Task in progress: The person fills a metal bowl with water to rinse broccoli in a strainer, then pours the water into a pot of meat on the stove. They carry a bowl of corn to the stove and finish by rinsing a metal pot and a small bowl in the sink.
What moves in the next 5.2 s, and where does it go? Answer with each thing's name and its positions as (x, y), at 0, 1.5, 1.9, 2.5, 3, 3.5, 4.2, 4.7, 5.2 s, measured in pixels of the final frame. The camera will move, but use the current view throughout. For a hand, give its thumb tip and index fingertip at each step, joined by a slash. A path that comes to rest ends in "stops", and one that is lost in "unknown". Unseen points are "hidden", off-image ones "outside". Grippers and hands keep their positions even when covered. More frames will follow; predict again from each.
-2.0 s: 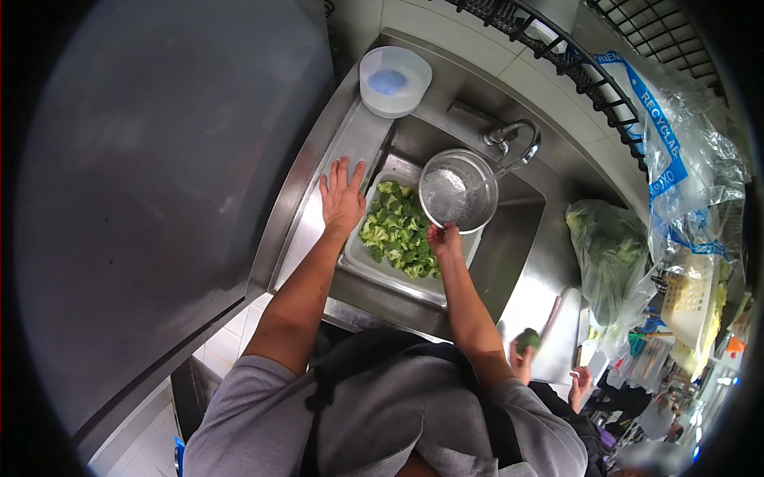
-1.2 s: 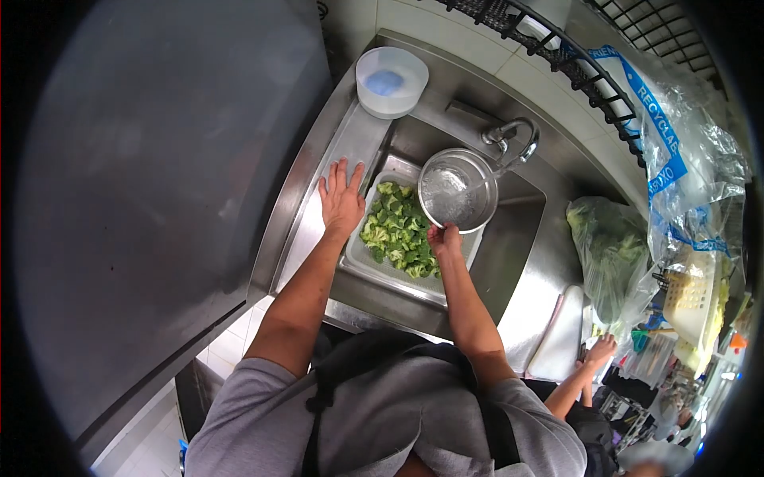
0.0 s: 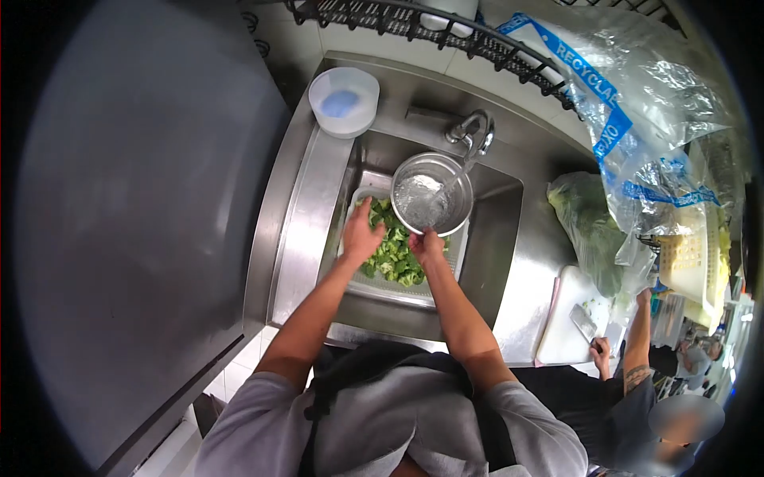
tall steel pot: (432, 196) (467, 234) (500, 412) outside outside outside outside outside outside
left hand: (380, 223)/(366, 196) (423, 232)/(414, 240) (464, 396)/(453, 395) outside/(490, 476) outside outside outside outside outside
right hand: (425, 227)/(419, 227) (434, 285)/(451, 281) (451, 443)/(468, 449) outside outside outside outside outside outside

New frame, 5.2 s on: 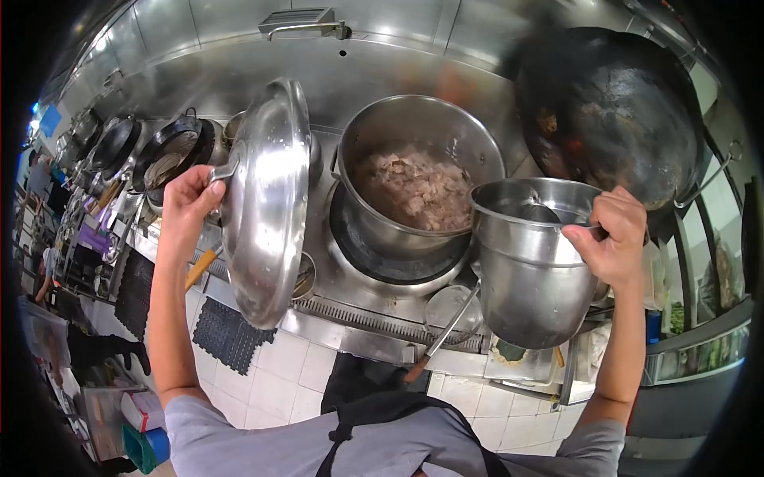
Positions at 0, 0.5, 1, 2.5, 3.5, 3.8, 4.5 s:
tall steel pot: (537, 259) (510, 232) (499, 211) (579, 237) (567, 448) (557, 445) (562, 468)
large steel stockpot lid: (265, 203) (261, 199) (273, 206) (304, 186) (424, 137) (430, 158) (428, 163)
left hand: (224, 181)/(225, 181) (220, 195)/(217, 188) (234, 203)/(232, 196) (262, 152)/(259, 154) (448, 94)/(434, 90) (457, 122)/(444, 116) (447, 126)/(441, 111)
right hand: (562, 234)/(607, 236) (515, 204)/(564, 194) (504, 191)/(549, 174) (666, 257)/(671, 254) (592, 454)/(594, 470) (577, 457)/(579, 471) (571, 476)/outside

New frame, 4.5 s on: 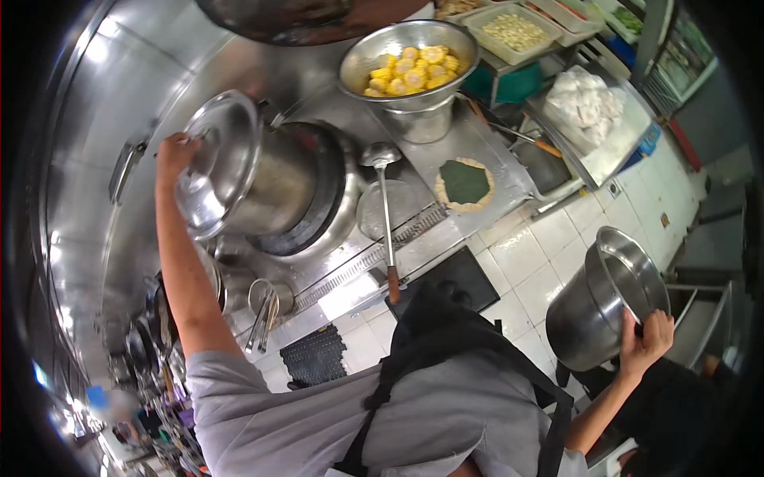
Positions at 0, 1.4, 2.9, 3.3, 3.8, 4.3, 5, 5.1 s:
tall steel pot: (606, 301) (734, 298) (718, 357) (726, 332) (730, 226) (689, 108) (588, 91) (560, 83)
left hand: (191, 140)/(183, 137) (567, 256)/(564, 256) (678, 229)/(673, 227) (678, 227)/(673, 224) (607, 257)/(601, 257) (601, 313)/(600, 314) (556, 313)/(553, 312) (552, 315)/(550, 315)
right hand: (630, 306)/(644, 330) (741, 294)/(736, 311) (709, 374)/(712, 366) unknown

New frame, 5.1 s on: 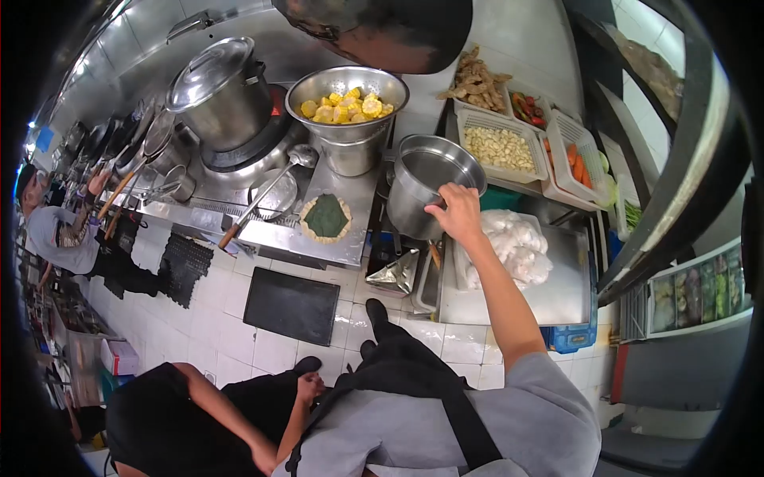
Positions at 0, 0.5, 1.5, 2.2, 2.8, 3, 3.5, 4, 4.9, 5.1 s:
tall steel pot: (433, 186) (418, 133) (421, 136) (351, 174) (366, 184) hidden hidden hidden hidden hidden
steel colander of corn: (347, 100) (347, 100) (345, 100) (241, 149) (274, 165) (294, 168) (296, 176) stops
steel pot with brown residue: (352, 155) (352, 155) (352, 155) (352, 155) (352, 155) (352, 155) (360, 100) (510, 148) (562, 284) (525, 197)
left hand: (319, 377)/(320, 376) (310, 353)/(310, 351) (323, 122)/(325, 126) (194, 218)/(199, 207) (241, 226)/(242, 216) (263, 219)/(263, 213) (258, 222)/(265, 221) (253, 220)/(258, 220) (233, 188)/(241, 189) (231, 183)/(243, 185)
right hand: (430, 210)/(443, 202) (406, 153)/(411, 145) (422, 168)/(429, 164) (370, 226)/(370, 222) (357, 170)/(360, 164) (379, 125)/(380, 138) (387, 129)/(381, 135) (538, 194)/(529, 190) (548, 295)/(537, 292) (426, 208)/(406, 216)

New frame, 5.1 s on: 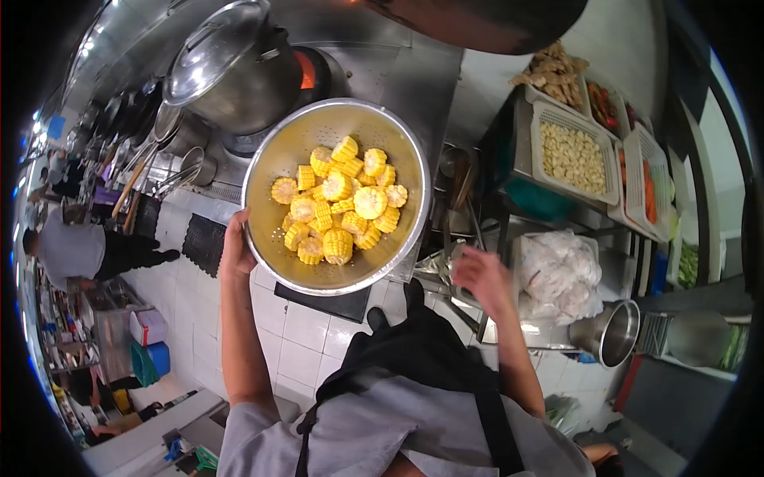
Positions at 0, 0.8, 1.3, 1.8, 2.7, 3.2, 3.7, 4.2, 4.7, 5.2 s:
steel colander of corn: (337, 197) (384, 115) (394, 98) (396, 99) (396, 99) (396, 99) (396, 99) hidden hidden hidden
steel pot with brown residue: (606, 333) (606, 333) (606, 333) (613, 325) (639, 329) (304, 339) (141, 394) (117, 374) (112, 379) (98, 376)
left hand: (250, 209)/(267, 206) (305, 139)/(306, 125) (324, 107)/(331, 99) (324, 273)/(329, 266) (300, 393)/(302, 392) (294, 388)/(293, 380) (291, 432)/(294, 429) (239, 419)/(242, 417) (239, 422)/(243, 422) (138, 403)/(139, 403)
right hand: (496, 254)/(469, 253) (461, 109)/(441, 107) (470, 118)/(459, 119) (618, 331)/(612, 330) (626, 359)/(625, 353) (434, 316)/(425, 298) (198, 342)/(196, 330) (147, 331)/(148, 329) (129, 347)/(131, 346) (112, 350)/(113, 349)

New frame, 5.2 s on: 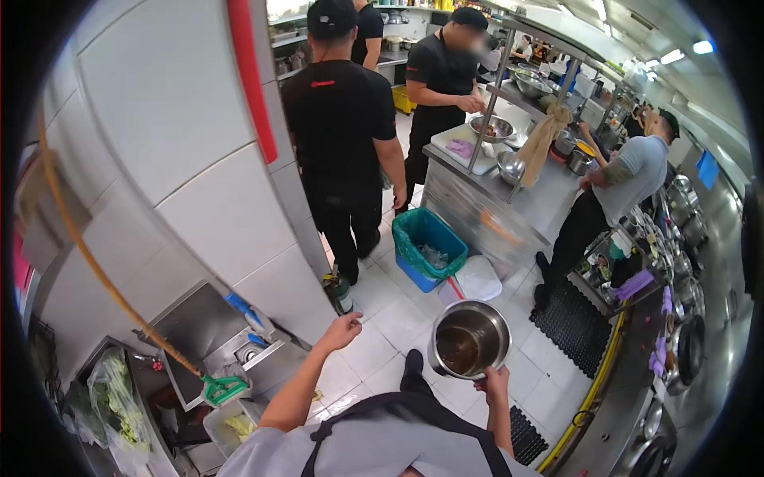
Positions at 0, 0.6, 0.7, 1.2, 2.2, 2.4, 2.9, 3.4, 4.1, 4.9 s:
steel pot with brown residue: (469, 339) (415, 188) (410, 177) (384, 146) (356, 113) (358, 108) (371, 97) (396, 75) (392, 45) (362, 59)
left hand: (358, 330)/(359, 318) (365, 248)/(361, 242) (365, 225)/(361, 220) (352, 149)/(351, 149) (326, 101)/(327, 101) (334, 94)/(335, 95) (335, 97)/(328, 98) (331, 101)/(331, 103) (343, 64)/(343, 66) (387, 96)/(388, 100)
right hand: (486, 367)/(485, 363) (441, 216)/(439, 215) (436, 204)/(434, 205) (408, 166)/(408, 169) (373, 129)/(375, 132) (372, 125)/(373, 128) (383, 112)/(383, 115) (407, 88)/(408, 91) (403, 53)/(402, 53) (369, 66)/(368, 67)

